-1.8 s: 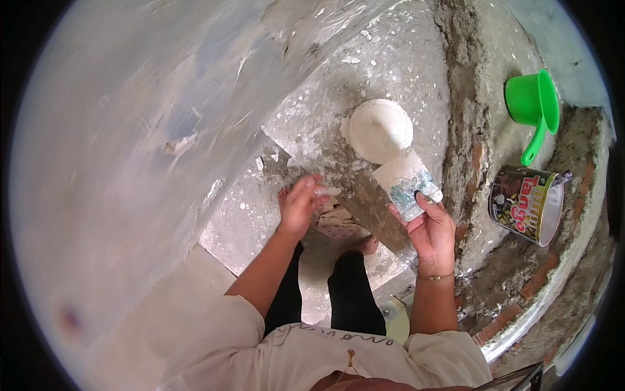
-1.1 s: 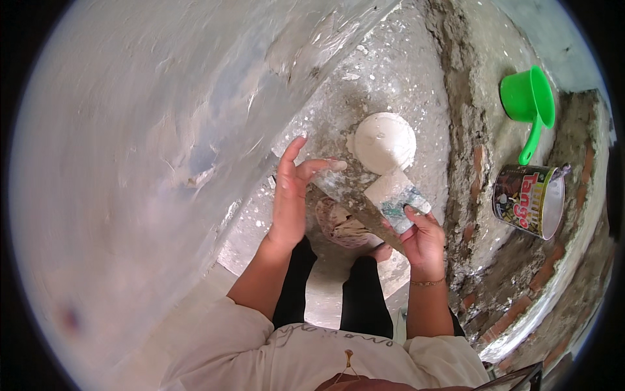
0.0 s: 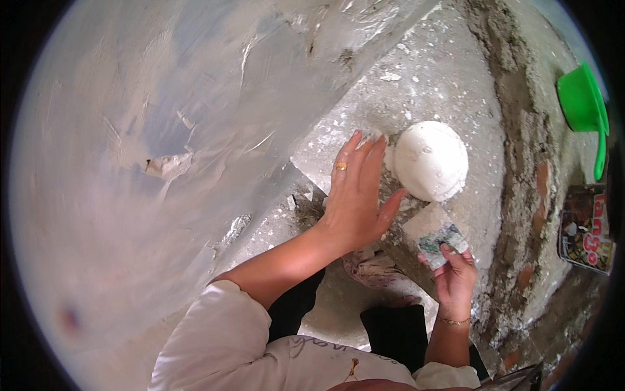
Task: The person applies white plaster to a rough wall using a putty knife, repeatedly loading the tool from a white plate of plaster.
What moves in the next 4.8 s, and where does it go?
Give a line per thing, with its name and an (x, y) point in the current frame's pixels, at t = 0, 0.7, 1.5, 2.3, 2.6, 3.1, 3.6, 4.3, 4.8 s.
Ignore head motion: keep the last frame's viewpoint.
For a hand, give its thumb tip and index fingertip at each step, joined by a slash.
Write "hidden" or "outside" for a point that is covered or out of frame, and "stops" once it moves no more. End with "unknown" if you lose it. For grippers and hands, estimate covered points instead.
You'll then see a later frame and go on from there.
plaster-covered putty knife: (435, 235) (443, 208) (481, 191) (475, 154) (452, 154) (456, 172) (453, 158) (471, 165) (463, 146)
left hand: (398, 193)/(382, 141) (469, 133)/(472, 96) (418, 154)/(415, 98) (403, 183)/(415, 114) (403, 182)/(418, 114) (403, 182)/(416, 126) (403, 183)/(413, 127) (409, 189)/(410, 120) (411, 185)/(410, 111)
right hand: (445, 248)/(446, 231) (453, 221)/(454, 207) (494, 194)/(493, 187) (482, 153)/(498, 141) (457, 151)/(473, 142) (467, 175)/(476, 173) (468, 161)/(479, 162) (487, 167)/(491, 164) (477, 140)/(481, 140)

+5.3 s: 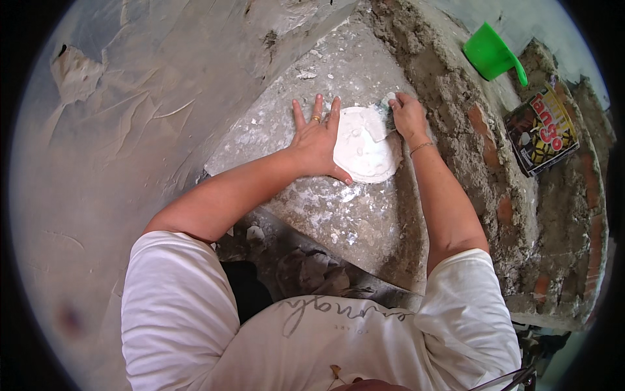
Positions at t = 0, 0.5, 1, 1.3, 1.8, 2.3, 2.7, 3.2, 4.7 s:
plaster-covered putty knife: (380, 119) (372, 122) (361, 136) (374, 138) (386, 145) (399, 154) (391, 143) (389, 104) outside
right hand: (393, 101)/(397, 96) (375, 102)/(375, 97) (373, 123)/(375, 124) (389, 126)/(387, 127) (401, 140)/(398, 139) (410, 148)/(404, 147) (401, 142)/(394, 141) (407, 112)/(404, 104) outside

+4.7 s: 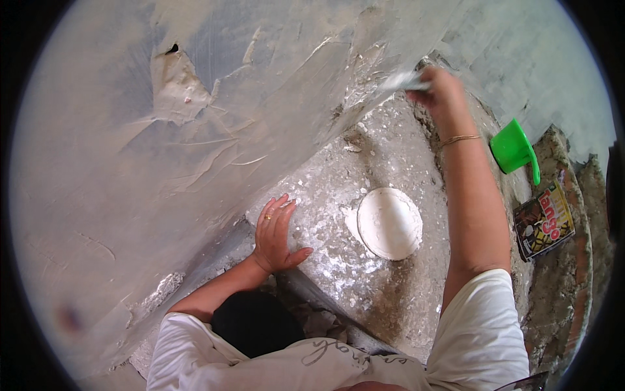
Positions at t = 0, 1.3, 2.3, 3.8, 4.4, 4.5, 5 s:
plaster-covered putty knife: (403, 82) (397, 28) (386, 93) (401, 70) (400, 106) (393, 104) (402, 80)
right hand: (420, 71)/(416, 76) (415, 9)/(411, 16) (394, 80)/(398, 80) (397, 87)/(409, 89) (393, 112)/(402, 118) (387, 104)/(395, 109) (394, 88)/(405, 97)

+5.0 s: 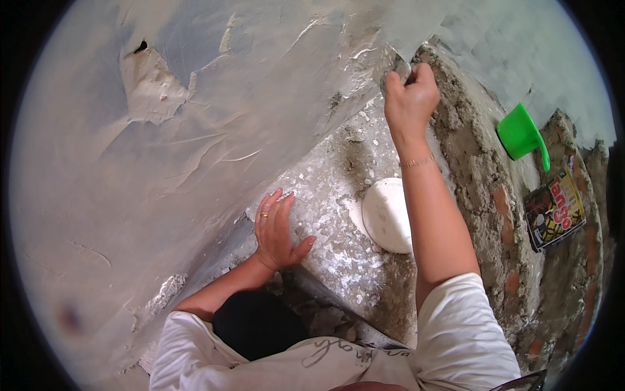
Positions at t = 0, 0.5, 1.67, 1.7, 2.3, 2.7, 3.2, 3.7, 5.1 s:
plaster-covered putty knife: (401, 65) (364, 102) (352, 98) (369, 98) (366, 84) (392, 61) (329, 131) (336, 97) (353, 72)
right hand: (394, 73)/(406, 82) (363, 115)/(377, 121) (350, 104)/(364, 112) (357, 105)/(370, 113) (375, 68)/(389, 81) (393, 58)/(404, 72) (329, 162)/(333, 158) (329, 127)/(334, 125) (369, 63)/(381, 81)

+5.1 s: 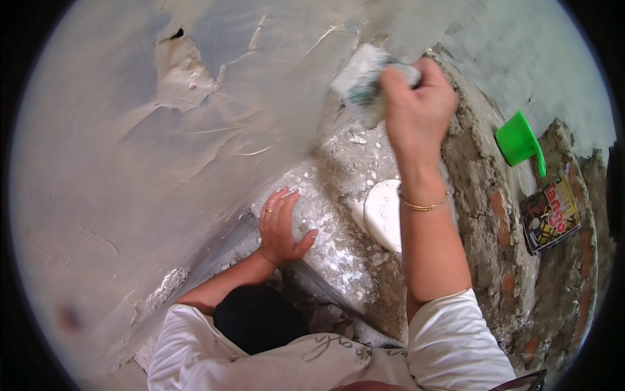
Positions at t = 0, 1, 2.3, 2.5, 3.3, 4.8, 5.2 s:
plaster-covered putty knife: (369, 76) (346, 101) (352, 149) (371, 105) (355, 120) (364, 78) (352, 71)
right hand: (385, 69)/(395, 86) (336, 115)/(347, 116) (344, 144)/(356, 147) (361, 103)/(371, 106) (352, 130)/(361, 131) (350, 71)/(367, 83) (342, 68)/(357, 78)

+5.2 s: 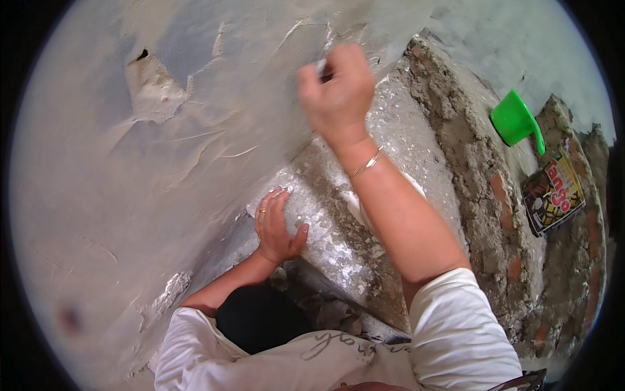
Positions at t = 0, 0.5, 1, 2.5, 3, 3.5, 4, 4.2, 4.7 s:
plaster-covered putty knife: (322, 65) (412, 169) (423, 219) (422, 208) (420, 193) (413, 176) (421, 179) (409, 176) (398, 173)
left hand: (305, 223)/(285, 193) (304, 224)/(285, 193) (321, 225)/(299, 174) (374, 233)/(365, 165) (375, 235)/(364, 168) unknown
right hand: (312, 63)/(328, 71) (430, 156)/(435, 163) (438, 214)/(435, 207) (435, 197)/(439, 193) (436, 181)/(441, 177) (427, 162)/(431, 153) (431, 162)/(432, 153) (420, 162)/(422, 154) (411, 158)/(413, 150)

